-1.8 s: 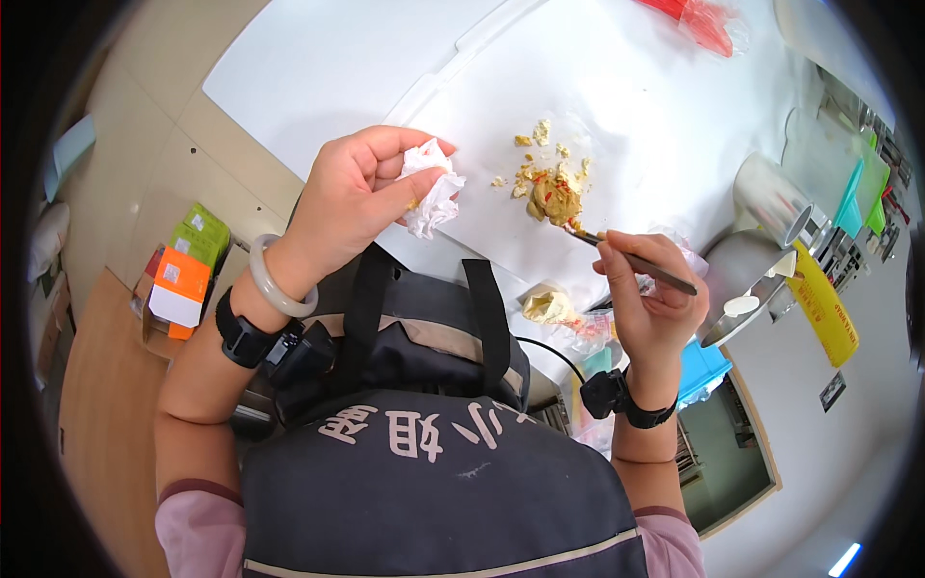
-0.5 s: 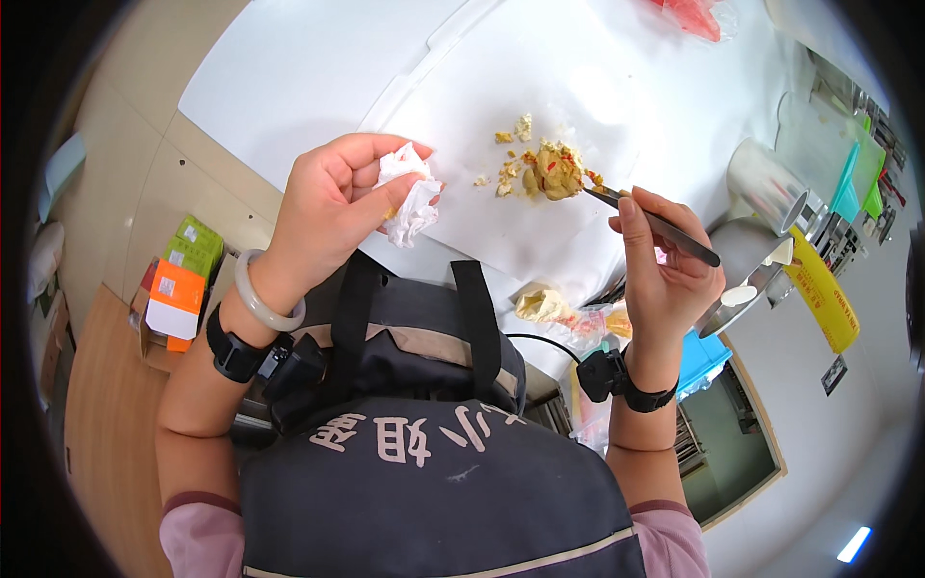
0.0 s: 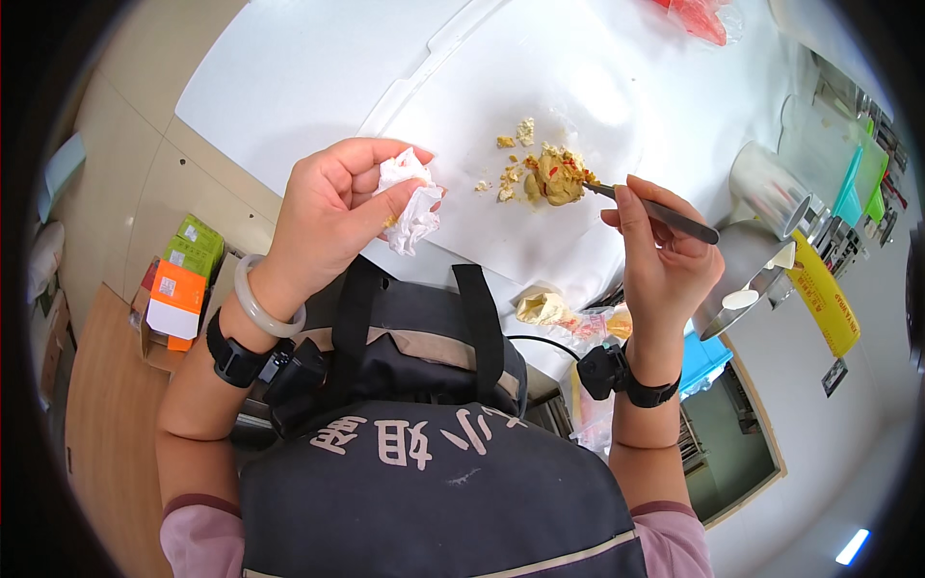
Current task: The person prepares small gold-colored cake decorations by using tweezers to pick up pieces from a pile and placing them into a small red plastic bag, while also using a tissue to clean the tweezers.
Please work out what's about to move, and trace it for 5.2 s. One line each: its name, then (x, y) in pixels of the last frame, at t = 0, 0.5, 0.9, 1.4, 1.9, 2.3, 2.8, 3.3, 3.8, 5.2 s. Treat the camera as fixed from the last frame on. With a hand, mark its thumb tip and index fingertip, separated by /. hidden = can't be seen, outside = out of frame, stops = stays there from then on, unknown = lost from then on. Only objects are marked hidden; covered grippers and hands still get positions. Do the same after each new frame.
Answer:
metal tweezers: (653, 211) (647, 195) (627, 227) (638, 218) (624, 224) (635, 230) (654, 259) (614, 266) (590, 305) (539, 262)
crumpled white tissue: (409, 201) (409, 203) (412, 201) (413, 201) (415, 201) (417, 195) (396, 178) (521, 83) (626, 137) (626, 137)
red plastic piping bag: (694, 16) (694, 16) (694, 16) (694, 16) (694, 16) (694, 16) (694, 16) (694, 16) (700, 9) outside
right hand: (623, 192)/(633, 183) (617, 181)/(620, 170) (599, 193)/(596, 184) (608, 203)/(614, 188) (597, 202)/(596, 191) (600, 209)/(604, 202) (622, 216)/(629, 201) (578, 221)/(584, 204) (563, 260)/(571, 245) (539, 253)/(527, 221)

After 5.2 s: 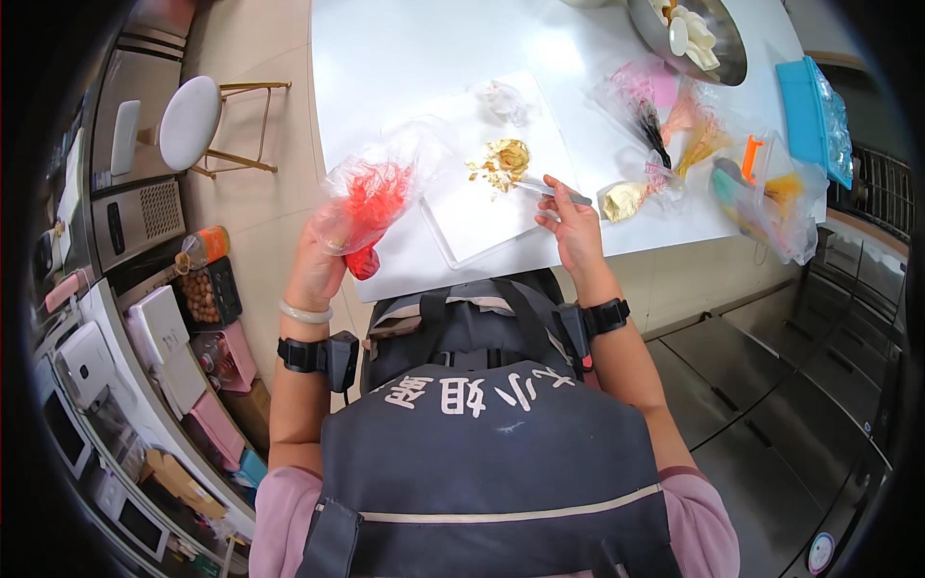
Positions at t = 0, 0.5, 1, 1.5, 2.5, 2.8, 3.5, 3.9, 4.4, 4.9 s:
metal tweezers: (554, 192) (545, 188) (538, 188) (525, 189) (536, 186) (540, 176) (474, 222) (472, 247) (456, 243) (476, 208)
red plastic piping bag: (370, 207) (385, 205) (409, 229) (378, 218) (373, 218) (400, 194) (403, 195) (384, 202) (384, 227) (354, 246)
left hand: (342, 213)/(358, 194) (351, 204)/(374, 186) (383, 227)/(396, 206) (404, 213)/(405, 182) (401, 236)/(384, 176) (444, 221)/(413, 155) (457, 212)/(428, 159) (418, 191)/(403, 160) (411, 215)/(412, 179) (340, 221)/(366, 185)
right hand: (560, 187)/(543, 182) (547, 183)/(542, 191) (540, 157)/(515, 188) (446, 184)/(427, 200) (549, 195)/(554, 188) (552, 196)/(556, 182) (495, 246)/(498, 227) (502, 263)/(507, 245) (509, 258)/(509, 248) (489, 243)/(480, 222)

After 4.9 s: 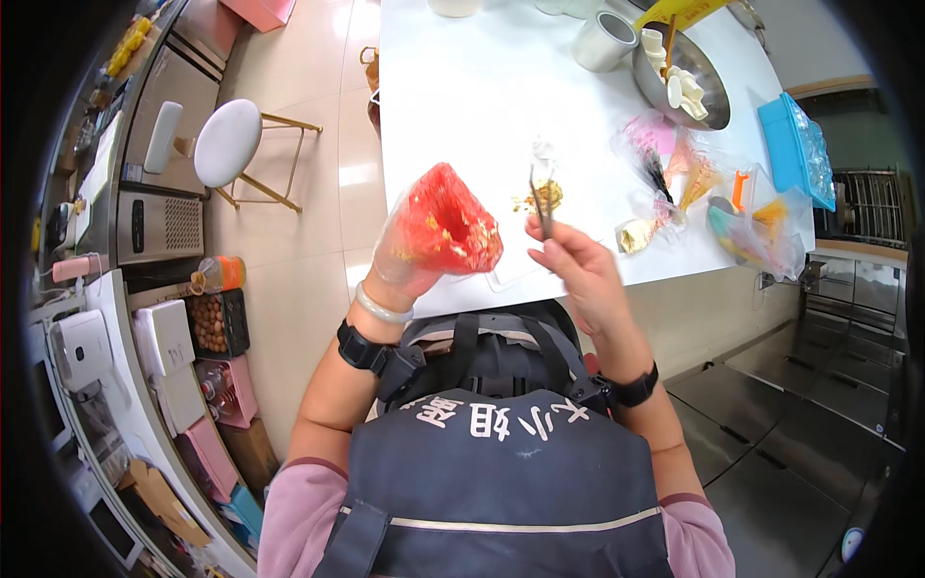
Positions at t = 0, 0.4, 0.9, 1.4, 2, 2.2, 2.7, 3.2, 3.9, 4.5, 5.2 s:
metal tweezers: (543, 207) (545, 202) (651, 181) (627, 182) (159, 314) (135, 354) (112, 333) (99, 290) (96, 287) hidden hidden
red plastic piping bag: (448, 224) (462, 223) (484, 116) stops
white chair with gold legs: (228, 142) (228, 142) (228, 142) (228, 142) (228, 142) (228, 142) (228, 142) (228, 151) (283, 200) (378, 353) (446, 369)
left hand: (437, 203)/(455, 184) (479, 227)/(472, 190) (490, 125)/(485, 124) (461, 134)/(464, 121) (188, 307)/(205, 301) (160, 347)/(171, 340) (130, 339)/(137, 336) (111, 301)/(116, 298) (113, 296)/(119, 302) (175, 355)/(182, 361) (163, 493)/(183, 497)
right hand: (545, 244)/(535, 230) (538, 219)/(524, 220) (638, 213)/(631, 217) (616, 224)/(613, 211) (199, 309)/(198, 263) (187, 290)/(195, 295) (160, 183)/(175, 175) (194, 164)/(190, 172) (281, 274)/(281, 279) (398, 444)/(397, 445) (458, 460)/(454, 456)

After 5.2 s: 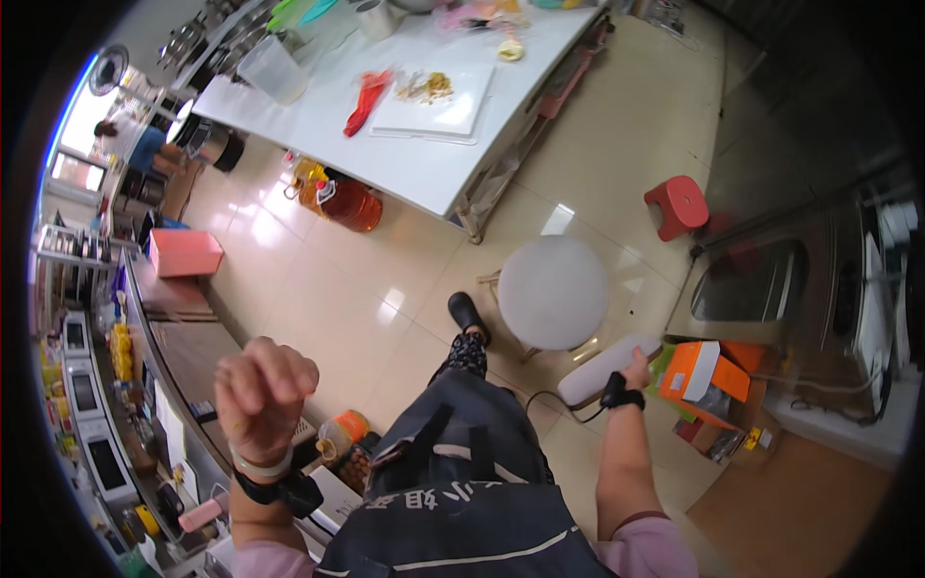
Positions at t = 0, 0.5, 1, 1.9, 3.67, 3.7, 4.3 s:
metal tweezers: hidden hidden hidden (483, 40) (507, 51) (508, 51) (485, 63)
red plastic piping bag: (366, 101) (366, 101) (366, 101) (366, 101) (372, 86) (371, 88) (396, 85)
white chair with gold legs: (552, 292) (575, 267) (512, 166) hidden hidden hidden hidden
left hand: (215, 391)/(255, 413) (190, 43)/(165, 70) (212, 56)/(215, 58) (398, 111)/(392, 97) (370, 114)/(352, 108) (366, 114)/(347, 107) (427, 126)/(403, 113)
right hand: (638, 346)/(634, 350) (669, 307)/(680, 325) (517, 132)/(517, 126) (484, 51)/(481, 60) (516, 59)/(507, 61) (518, 59)/(508, 61) (495, 63)/(484, 57)

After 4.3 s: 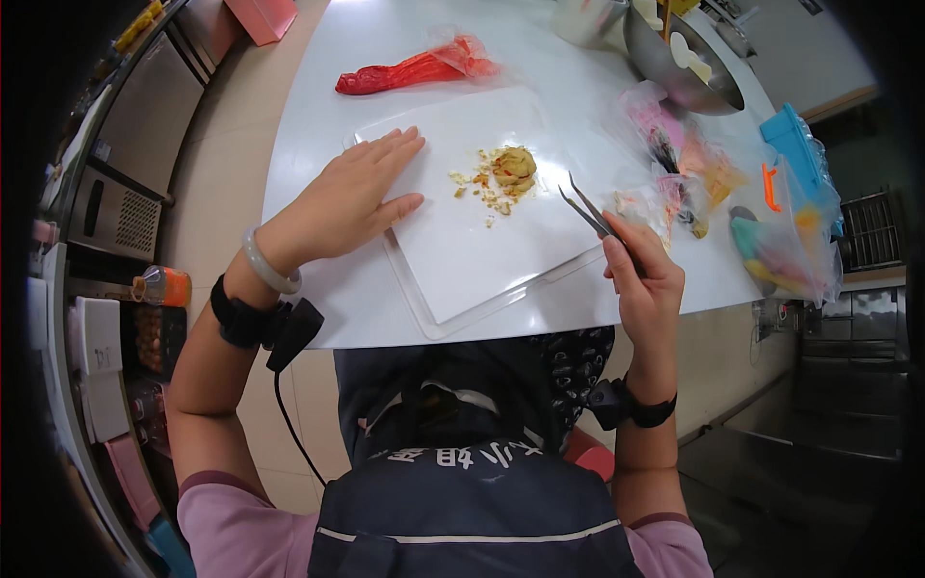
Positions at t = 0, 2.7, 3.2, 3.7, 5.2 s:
metal tweezers: (598, 223) (570, 279) (578, 274) (576, 274) (592, 272)
white plastic board: (477, 202) (465, 254) stops
left hand: (413, 198)/(416, 141) (457, 361)/(439, 273) unknown
right hand: (607, 241)/(610, 212) (555, 267)/(553, 255) (562, 272)/(567, 253) (558, 271)/(560, 255) (577, 261)/(578, 251)

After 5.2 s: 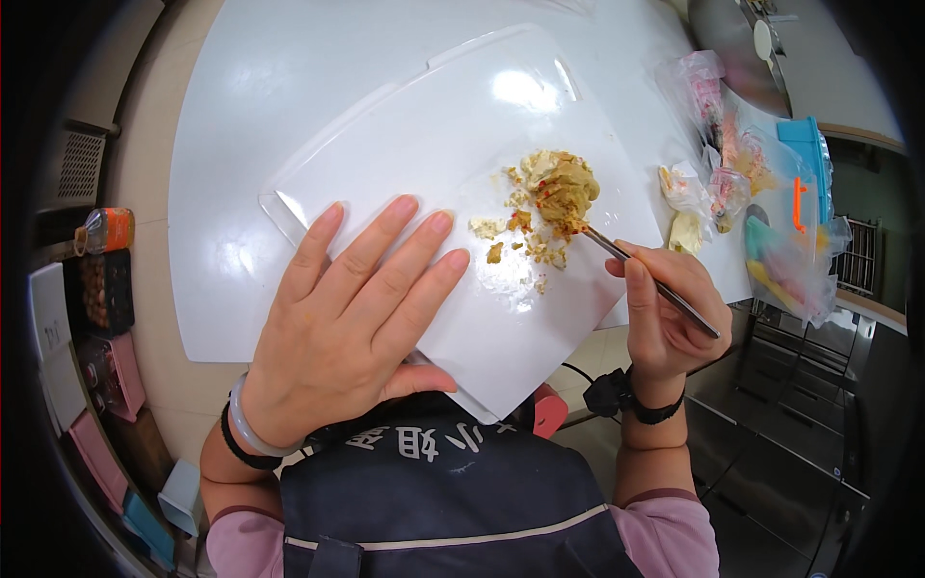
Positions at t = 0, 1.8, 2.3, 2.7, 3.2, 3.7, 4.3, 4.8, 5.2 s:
metal tweezers: (650, 282) (621, 272) (617, 278) (627, 281) (624, 281) (615, 279) (618, 282) (624, 278) (625, 266)
right hand: (632, 260)/(640, 251) (590, 249)/(609, 235) (589, 246)/(610, 234) (593, 250)/(615, 236) (591, 246)/(613, 233) (586, 239)/(605, 225) (585, 242)/(604, 226) (592, 237)/(613, 222) (595, 233)/(614, 219)

